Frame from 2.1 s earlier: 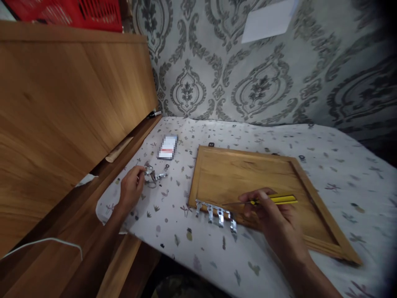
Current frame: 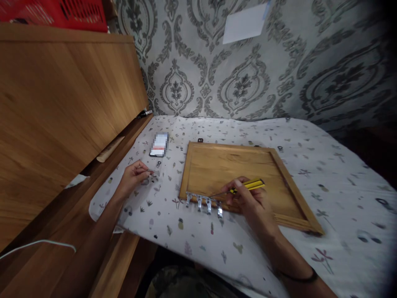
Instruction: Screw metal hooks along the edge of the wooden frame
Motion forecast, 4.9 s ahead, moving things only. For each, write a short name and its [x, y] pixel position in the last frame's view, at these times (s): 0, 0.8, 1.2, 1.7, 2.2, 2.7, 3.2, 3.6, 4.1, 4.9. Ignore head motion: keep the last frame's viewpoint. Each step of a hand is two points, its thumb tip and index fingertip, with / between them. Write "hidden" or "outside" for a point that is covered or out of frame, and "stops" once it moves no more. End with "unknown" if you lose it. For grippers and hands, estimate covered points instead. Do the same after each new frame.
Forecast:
yellow-handled screwdriver: [241, 189] [286, 205] [292, 243] [296, 256] [280, 239] [256, 224] [248, 221] [251, 222] [257, 223] [247, 224]
silver metal hook: [153, 173] [215, 191] [261, 233] [274, 245] [259, 224] [248, 216] [242, 212] [242, 211] [242, 209] [238, 206]
left hand: [152, 172]/[145, 171] [200, 180]/[200, 180] [235, 215]/[249, 221] [234, 223]/[250, 218] [225, 208]/[230, 210] [225, 208]/[230, 208] [227, 213]/[226, 207] [226, 212]/[227, 206] [228, 212]/[228, 207] [229, 209]/[228, 205]
right hand: [234, 180]/[229, 190] [267, 183]/[254, 193] [250, 227]/[250, 225] [254, 241]/[257, 248] [246, 229]/[252, 235] [235, 225]/[240, 228] [233, 225]/[231, 221] [233, 223]/[232, 222] [239, 221]/[238, 222] [246, 223]/[230, 209]

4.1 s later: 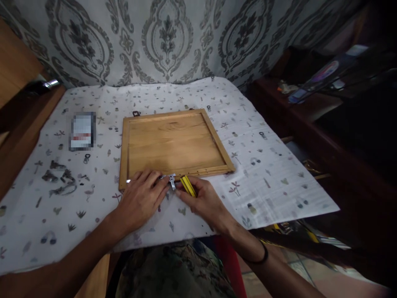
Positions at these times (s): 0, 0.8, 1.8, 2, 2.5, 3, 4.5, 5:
right hand: [177, 190]/[178, 190] [186, 186]/[173, 178] [186, 182]/[176, 177] [186, 181]/[176, 176] [186, 181]/[176, 177] [190, 182]/[177, 176] [188, 187]/[175, 180] [187, 185]/[176, 181]

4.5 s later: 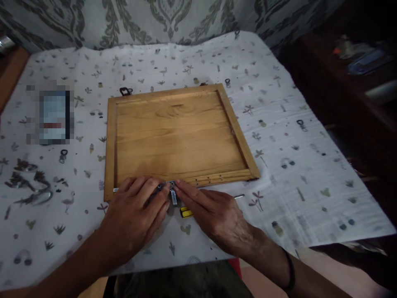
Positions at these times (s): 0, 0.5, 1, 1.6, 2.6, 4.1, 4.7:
silver metal hook: [174, 194] [174, 193] [173, 195] [174, 188] [175, 185] [172, 191] [172, 190]
small metal screw: hidden hidden hidden hidden hidden [77, 185] [115, 191]
left hand: [164, 198]/[170, 188] [165, 199]/[170, 188] [166, 199]/[170, 188] [92, 245]/[100, 254] [50, 196]/[70, 178] [68, 189]/[78, 185] [111, 192]/[118, 187]
right hand: [193, 202]/[175, 190] [192, 200]/[177, 191] [191, 200]/[175, 191] [196, 195]/[175, 188] [199, 190]/[172, 185] [198, 198]/[173, 191] [199, 197]/[173, 190]

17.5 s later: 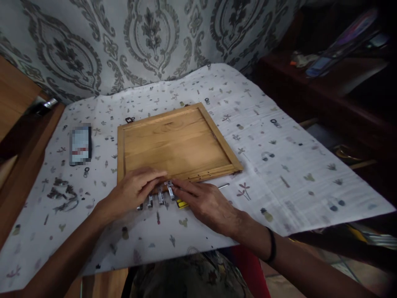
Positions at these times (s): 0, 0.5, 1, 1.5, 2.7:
left hand: [156, 179]/[168, 175] [167, 200]/[172, 192] [78, 203]/[86, 198] [74, 199]/[84, 193] [114, 194]/[115, 196]

